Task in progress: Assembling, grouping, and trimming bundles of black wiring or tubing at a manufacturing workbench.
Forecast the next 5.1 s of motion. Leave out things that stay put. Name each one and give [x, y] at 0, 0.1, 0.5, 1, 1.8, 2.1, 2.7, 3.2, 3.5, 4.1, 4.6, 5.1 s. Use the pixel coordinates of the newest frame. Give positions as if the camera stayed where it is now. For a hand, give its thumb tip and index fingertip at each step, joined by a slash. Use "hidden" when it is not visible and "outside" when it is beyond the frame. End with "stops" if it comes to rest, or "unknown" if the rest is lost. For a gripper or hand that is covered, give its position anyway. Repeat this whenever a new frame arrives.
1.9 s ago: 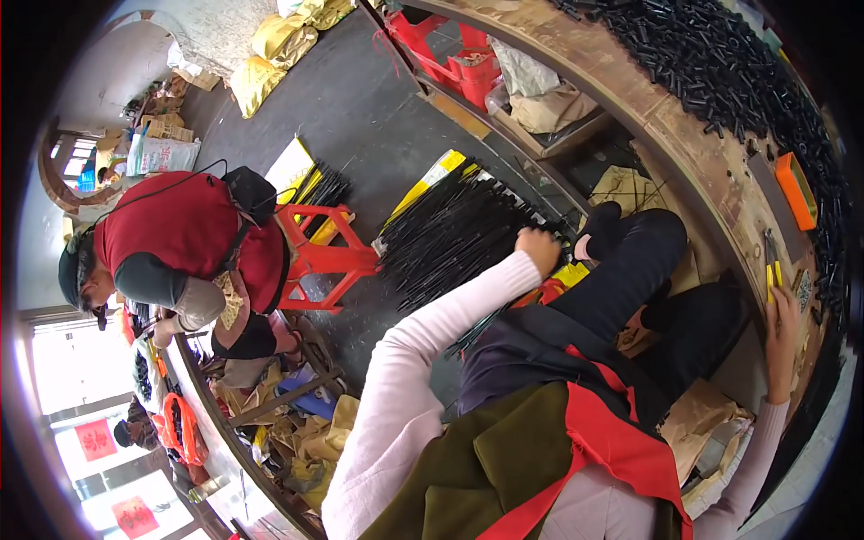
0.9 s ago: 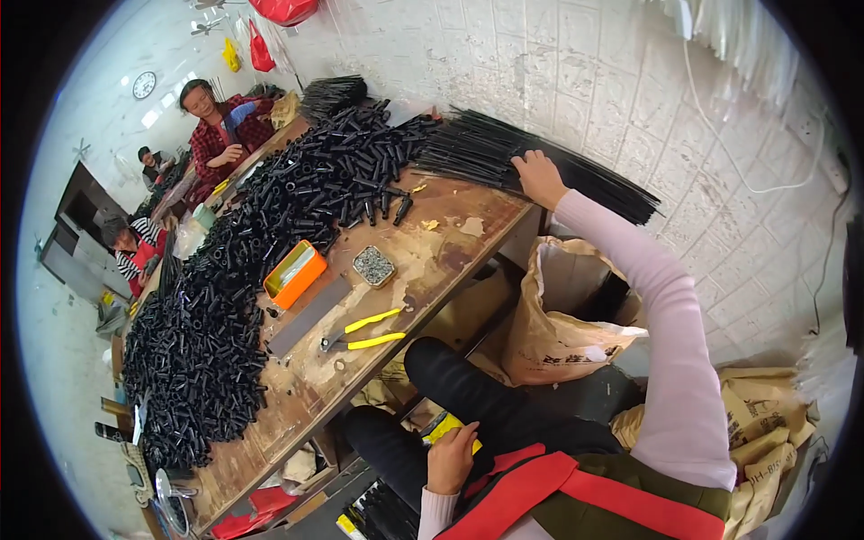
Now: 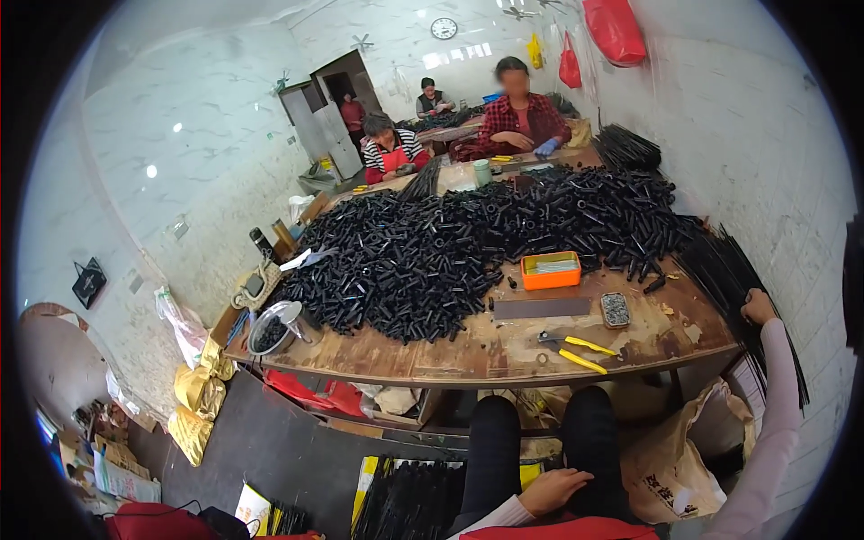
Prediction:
bundle of thin black ribs: [753, 305] [751, 302] [751, 250] [687, 155] [445, 323] [481, 372] [488, 393] [480, 386] [491, 377] [490, 345] [516, 382] [524, 387]
left hand: [583, 486]/[593, 477] [578, 487]/[588, 476] [570, 487]/[580, 476] [567, 472]/[576, 465] [448, 385]/[467, 383] [480, 408]/[509, 393] [473, 401]/[496, 390] [463, 405]/[480, 406] [471, 404]/[486, 405] [490, 363]/[513, 357] [517, 370]/[538, 369] [530, 386]/[542, 373]
right hand: [744, 312]/[749, 304] [744, 310]/[749, 302] [750, 252]/[756, 261] [677, 160]/[683, 173] [441, 192]/[431, 209] [449, 283]/[437, 288] [483, 336]/[491, 333] [476, 329]/[477, 338] [490, 234]/[475, 253] [466, 255]/[448, 264] [493, 286]/[477, 291] [511, 294]/[486, 303]

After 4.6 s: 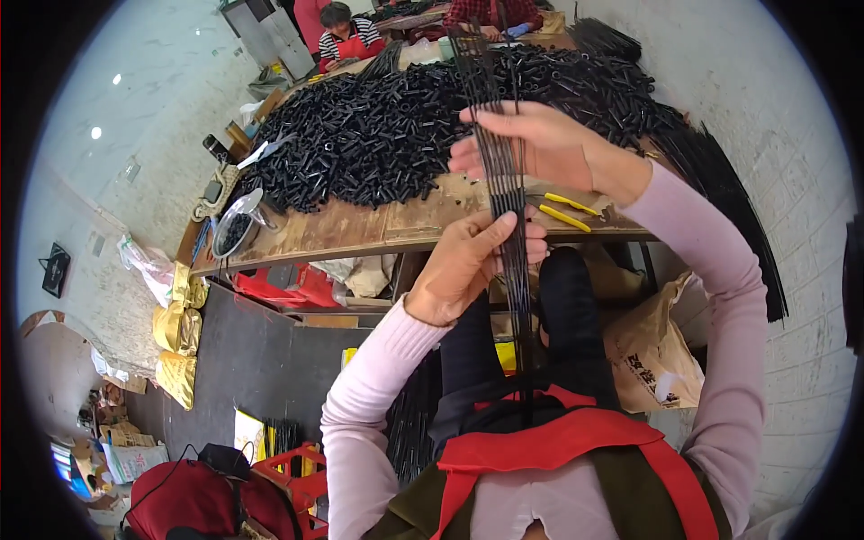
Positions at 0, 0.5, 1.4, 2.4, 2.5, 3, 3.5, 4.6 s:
bundle of thin black ribs: [510, 216] [521, 219] [518, 209] [524, 215] [522, 213] [524, 200] [522, 167] [519, 193]
left hand: [511, 201]/[533, 204] [529, 214]/[538, 206] [511, 209]/[538, 212] [489, 199]/[495, 193] [507, 216]/[510, 207] [523, 199]/[526, 182] [535, 210]/[539, 180] [518, 171]/[519, 159]
right hand: [482, 109]/[461, 121] [504, 112]/[473, 131] [529, 110]/[487, 125] [514, 237]/[507, 235] [514, 239]/[506, 235] [517, 248]/[508, 236] [535, 161]/[536, 161] [573, 176]/[534, 152]

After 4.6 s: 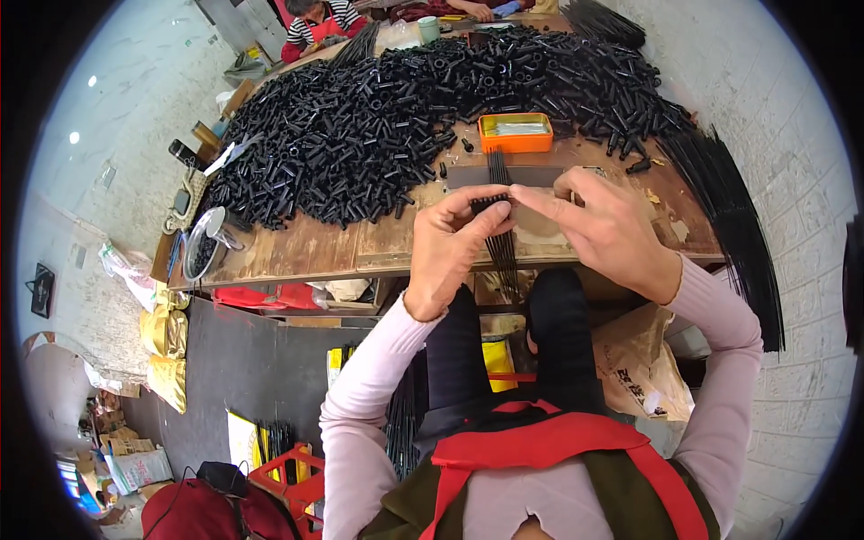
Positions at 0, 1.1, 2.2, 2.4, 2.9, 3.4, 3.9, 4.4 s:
thin silver wire: [529, 193] [516, 197] [490, 225] [506, 255] [522, 305] [517, 279] stops
thin silver wire: hidden hidden hidden hidden [516, 133] [508, 157] stops
left hand: [500, 211]/[503, 192] [498, 212]/[504, 195] [510, 284]/[516, 227] [512, 281]/[520, 230] [491, 272]/[528, 227] [517, 277]/[528, 229] stops
right hand: [567, 218]/[521, 194] [574, 210]/[549, 186] [574, 187]/[569, 180] [550, 157]/[548, 156] [523, 127]/[523, 127] [530, 171]/[517, 159] [523, 168]/[509, 156] [527, 168]/[518, 158]

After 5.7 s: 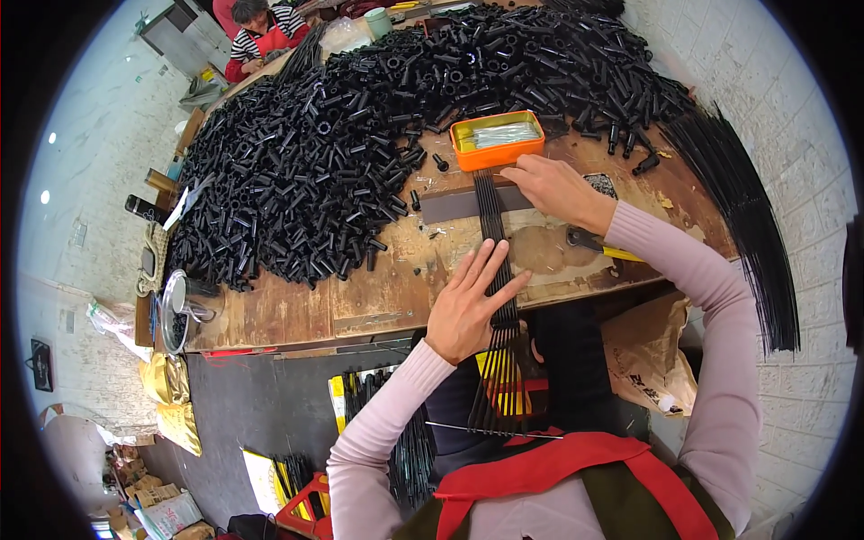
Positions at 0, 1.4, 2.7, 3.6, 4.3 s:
bundle of thin black ribs: [501, 297] [503, 297] [504, 292] [504, 329] [504, 331]
thin silver wire: [494, 431] [505, 427] [547, 408] [502, 497] [501, 500]
thin silver wire: [497, 173] [493, 175] [482, 177] [482, 193] [480, 193]
thin silver wire: hidden hidden [497, 133] [491, 184] [487, 186]
left hand: [489, 303]/[532, 271] [490, 307]/[531, 272] [497, 314]/[529, 271] [484, 323]/[524, 280] [486, 324]/[522, 280]
right hand: [523, 186]/[508, 174] [518, 175]/[515, 171] [502, 123]/[502, 120] [527, 187]/[504, 178] [522, 188]/[499, 183]

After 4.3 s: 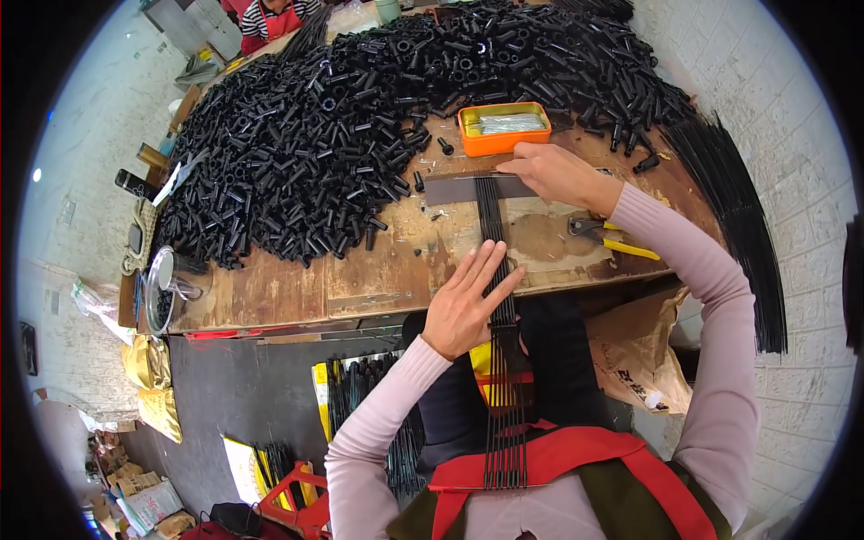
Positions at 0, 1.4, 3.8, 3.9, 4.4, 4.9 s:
bundle of thin black ribs: [502, 317] [504, 317] [527, 344] [527, 339] [514, 325] [503, 325]
left hand: [484, 311]/[524, 266] [486, 311]/[525, 267] [519, 401]/[516, 396] [518, 405]/[515, 400] [437, 301]/[442, 294] [400, 109]/[397, 102]
right hand: [526, 177]/[503, 170] [506, 169]/[500, 165] [524, 350]/[510, 372] [523, 355]/[510, 375] [501, 324]/[498, 310] [492, 335]/[488, 328]

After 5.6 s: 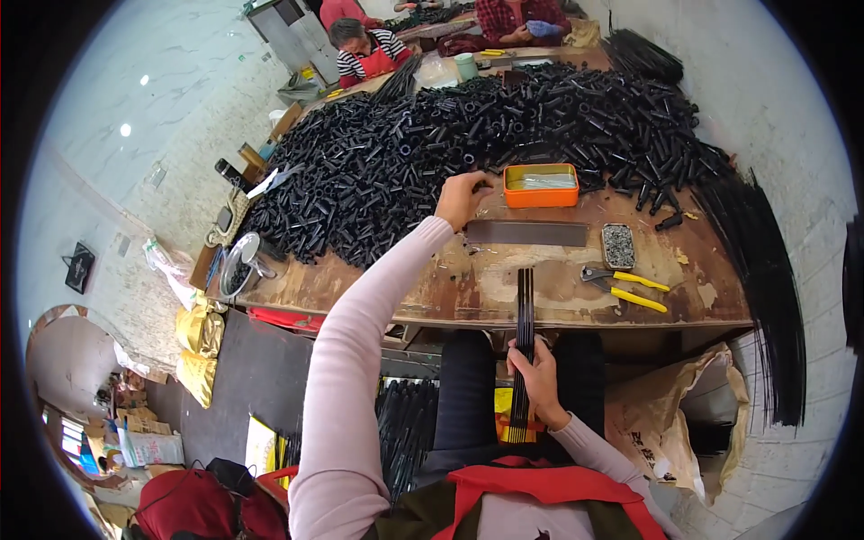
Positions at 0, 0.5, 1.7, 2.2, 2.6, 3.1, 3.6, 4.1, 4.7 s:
bundle of thin black ribs: [524, 354] [569, 412] [501, 490] [506, 492] [505, 494] stops
black plastic tube runner: [475, 188] [569, 414] [426, 407] stops
short black plastic cap: [487, 182] [590, 447] [445, 395] [458, 396] stops
left hand: [490, 197]/[488, 190] [577, 431]/[597, 410] [443, 392]/[453, 386] [453, 396]/[467, 389] [458, 405]/[461, 382] [458, 403]/[468, 391] [459, 405]/[464, 385] [460, 403]/[472, 391] [460, 406]/[463, 381]
right hand: [511, 352]/[512, 348] [541, 380]/[529, 382] [487, 443]/[484, 438] stops

